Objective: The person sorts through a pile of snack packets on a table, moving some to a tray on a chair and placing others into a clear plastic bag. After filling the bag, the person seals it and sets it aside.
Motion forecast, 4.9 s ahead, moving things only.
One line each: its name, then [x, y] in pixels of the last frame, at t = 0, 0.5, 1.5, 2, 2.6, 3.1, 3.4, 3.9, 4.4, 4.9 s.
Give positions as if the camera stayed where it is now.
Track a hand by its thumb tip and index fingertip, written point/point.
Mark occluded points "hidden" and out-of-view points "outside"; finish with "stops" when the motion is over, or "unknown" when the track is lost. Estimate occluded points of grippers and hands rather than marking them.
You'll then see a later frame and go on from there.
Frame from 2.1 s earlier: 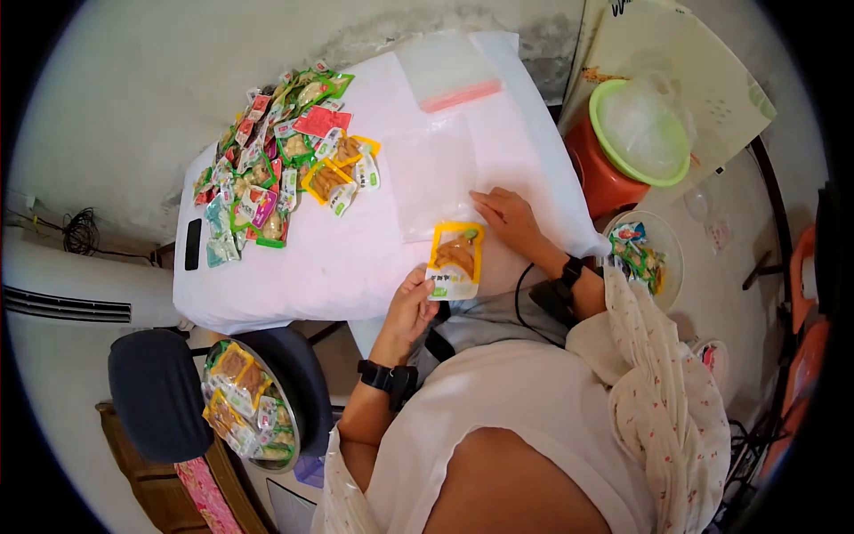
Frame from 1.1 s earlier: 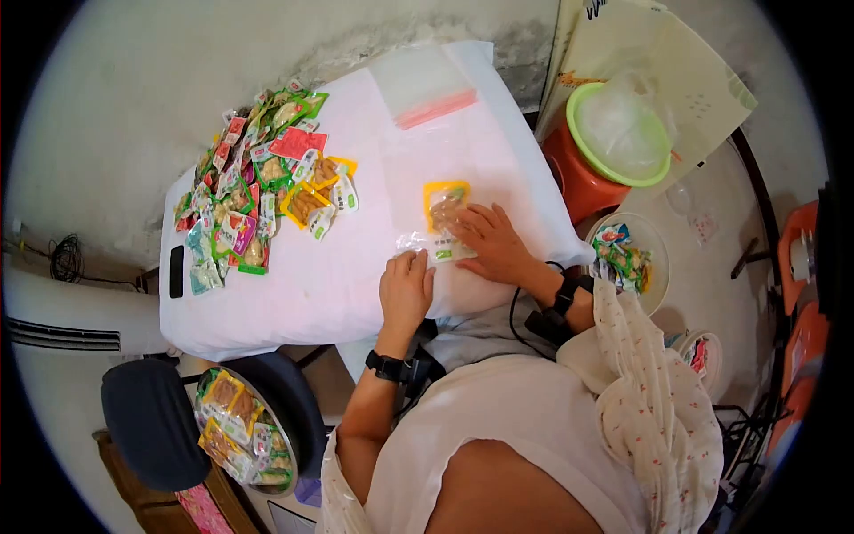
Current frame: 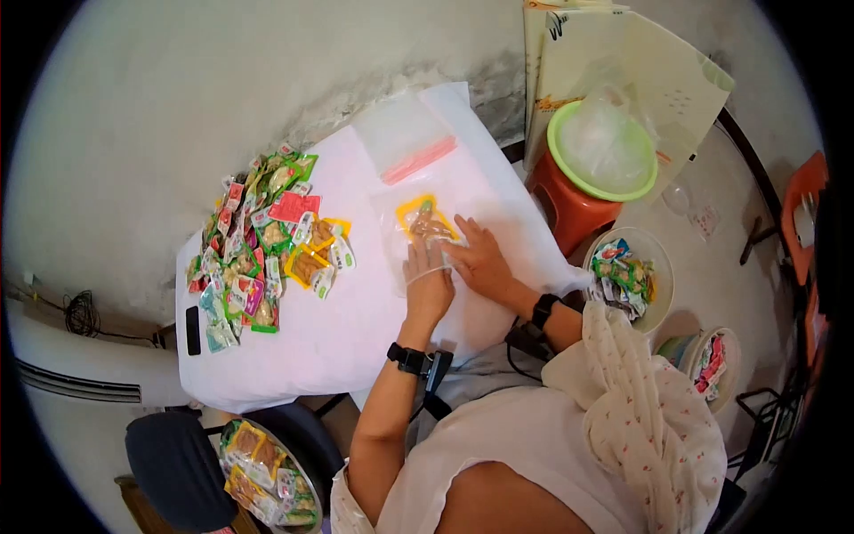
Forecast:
yellow snack packet: [426, 227] [445, 209] [444, 198] stops
yellow snack packet: [310, 270] [310, 270] [310, 270] [308, 268] [387, 258] [506, 273] [480, 319] [464, 280] [425, 238] [424, 238]
left hand: [444, 268]/[433, 241] [443, 241]/[440, 216] [451, 276]/[442, 255] [333, 286]/[308, 270] [379, 294]/[369, 272] [428, 293]/[418, 276] [418, 283]/[416, 277] [428, 284]/[428, 277] [422, 287]/[421, 273] [420, 286]/[421, 280]
right hand: [456, 258]/[443, 241] [453, 257]/[442, 237] [459, 254]/[447, 238] [466, 262]/[452, 248] [422, 291]/[412, 279] [522, 284]/[514, 266] [497, 324]/[490, 312] [476, 289]/[471, 277] [443, 258]/[437, 248] [443, 274]/[442, 264]

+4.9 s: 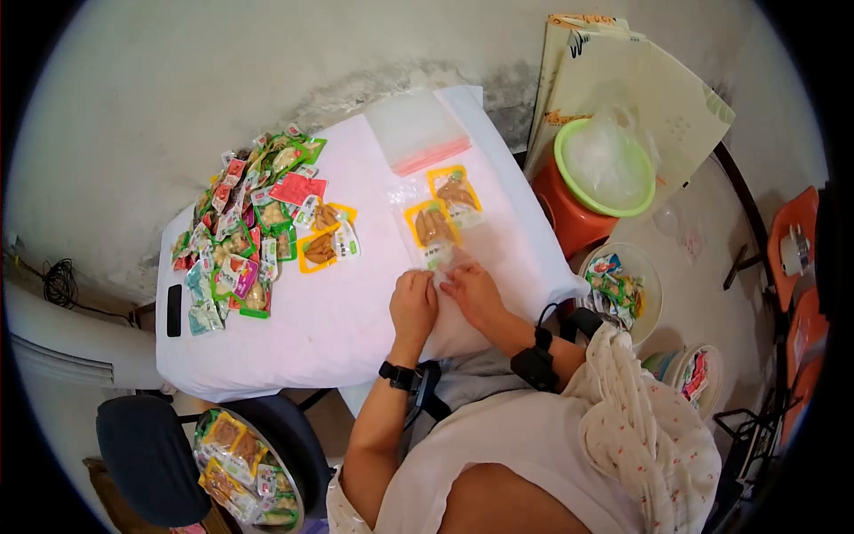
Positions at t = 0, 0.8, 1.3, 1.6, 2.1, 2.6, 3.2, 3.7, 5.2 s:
yellow snack packet: [434, 232] [420, 209] stops
yellow snack packet: [327, 246] [327, 246] [327, 246] [328, 247] [358, 256] [472, 271] [492, 296] [457, 239] [457, 200]
left hand: [428, 280]/[430, 273] [426, 279]/[427, 275] [406, 272]/[402, 265] [344, 260]/[323, 236] [344, 270]/[344, 255] [416, 283]/[408, 262] [444, 269]/[444, 259] [445, 266]/[448, 256] [436, 270]/[440, 261]
right hand: [451, 270]/[450, 260] [442, 226]/[438, 217] [451, 272]/[441, 256] [475, 281]/[460, 277] [451, 295]/[442, 270] [494, 270]/[488, 274] [512, 293]/[506, 297] [465, 258]/[460, 252] [450, 257]/[447, 235]

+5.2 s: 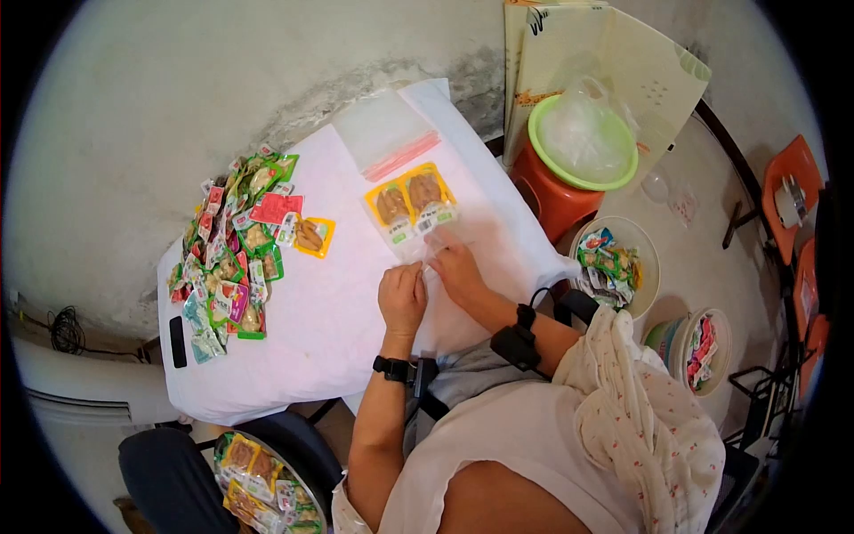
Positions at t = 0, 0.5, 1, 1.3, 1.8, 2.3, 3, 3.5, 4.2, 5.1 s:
yellow snack packet: [306, 234] [306, 234] [307, 230] [313, 235] [312, 236] [341, 270] [487, 306] [462, 278] [439, 255] [401, 231]
left hand: [417, 271]/[418, 262] [402, 267]/[400, 258] [331, 244]/[308, 225] [330, 255]/[320, 243] [327, 249]/[317, 234] [308, 285]/[308, 276] [421, 287]/[407, 267] [418, 268]/[417, 265] stops
right hand: [430, 256]/[425, 235] [433, 257]/[432, 248] [458, 281]/[443, 279] [456, 281]/[441, 281] [455, 283]/[440, 285] [443, 288]/[430, 272] [503, 295]/[492, 286] [481, 281]/[473, 278] [457, 262]/[450, 254] [427, 242]/[421, 236]

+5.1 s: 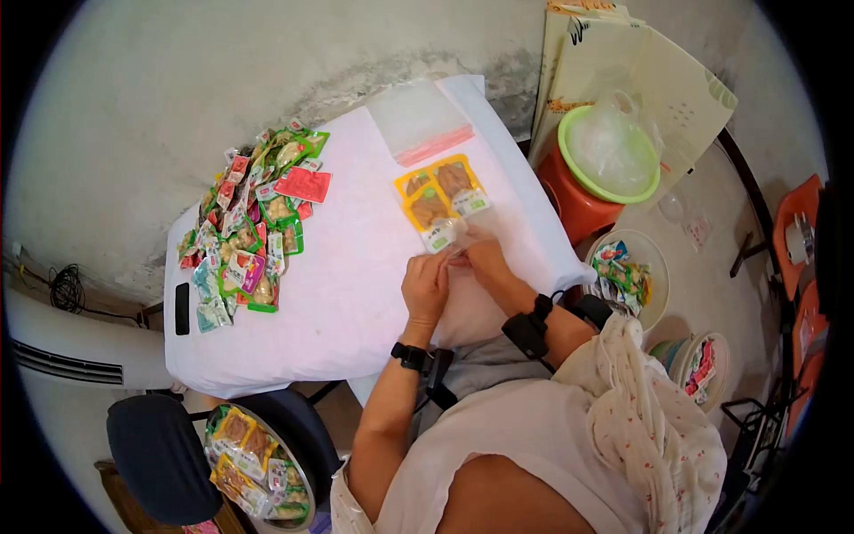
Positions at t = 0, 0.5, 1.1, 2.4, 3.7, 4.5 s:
clear plastic zip bag: [447, 208] [447, 209] [450, 209] [455, 223] [470, 254] [472, 259]
yellow snack packet: [460, 186] [460, 186] [460, 186] [460, 186] [477, 228] [480, 226]
yellow snack packet: [432, 218] [425, 204] [427, 200] [431, 205] [445, 257] [442, 259]
left hand: [443, 258]/[443, 249] [445, 258]/[446, 251] [444, 258]/[445, 251] [434, 281]/[436, 271] [426, 283]/[428, 280] [433, 284]/[433, 280]
right hand: [455, 231]/[449, 226] [450, 214]/[446, 215] [444, 212]/[439, 209] [514, 249]/[515, 242] [534, 228]/[532, 228] [451, 287]/[457, 280]

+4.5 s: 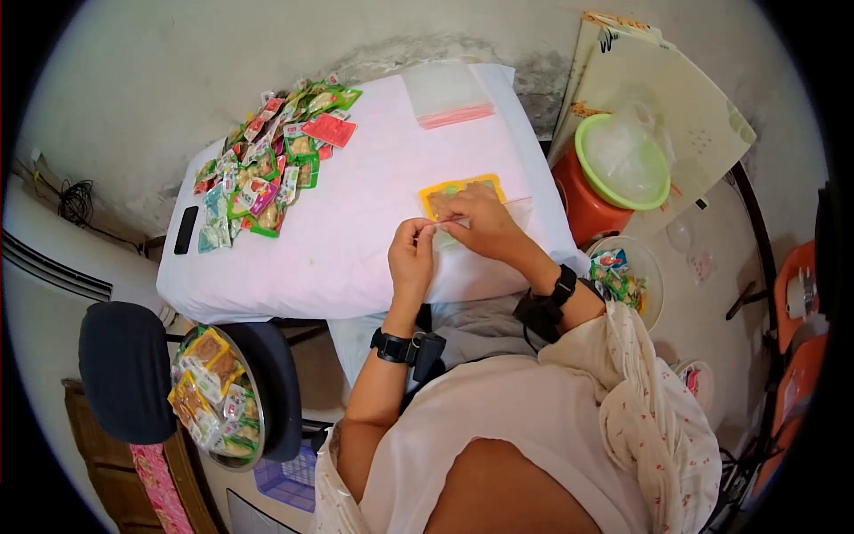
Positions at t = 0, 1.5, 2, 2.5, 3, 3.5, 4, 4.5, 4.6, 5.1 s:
left hand: [429, 224]/[430, 222] [441, 227]/[440, 225] [438, 227]/[438, 223] [434, 226]/[434, 223] [430, 225]/[432, 224] [467, 218]/[463, 204] [505, 209]/[501, 206] [498, 208]/[492, 206] [496, 208]/[492, 206] [488, 204]/[488, 197]
right hand: [445, 223]/[451, 218] [462, 221]/[465, 217] [497, 217]/[497, 209] [524, 210]/[522, 206] [527, 202]/[525, 201] [525, 205]/[523, 203] [519, 207]/[518, 200] stops

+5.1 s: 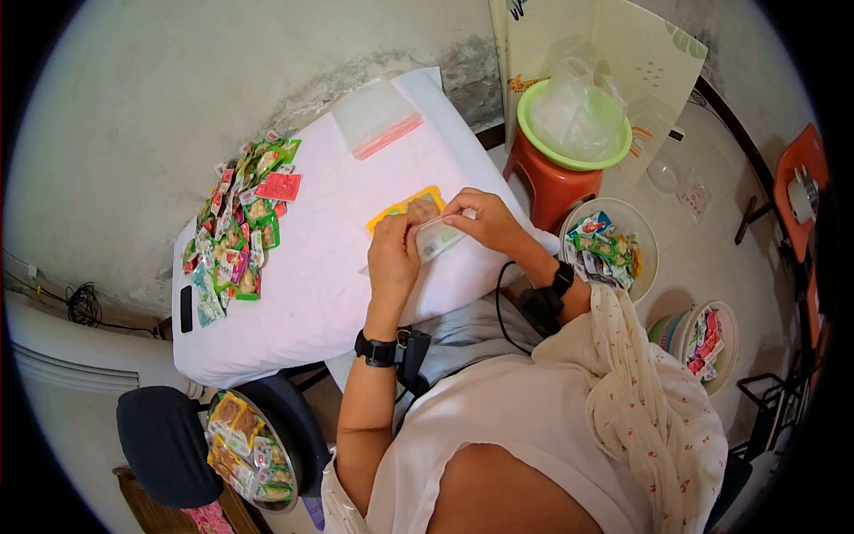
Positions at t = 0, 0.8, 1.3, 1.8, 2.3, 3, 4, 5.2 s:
yellow snack packet: [386, 223] [388, 222] [388, 223] [390, 228] [393, 235] [393, 238] [394, 239] [390, 229]
left hand: [414, 224]/[411, 218] [413, 235]/[410, 233] [415, 241]/[407, 240] [412, 246]/[409, 244] [397, 264]/[397, 261] [380, 288]/[379, 287] [378, 298]/[374, 298] [426, 259]/[415, 228]
right hand: [448, 218]/[448, 214] [449, 223]/[450, 218] [449, 230]/[450, 224] [446, 235]/[446, 231] [451, 243]/[450, 240] [458, 250]/[458, 248] [469, 245]/[472, 242] [463, 208]/[461, 205]

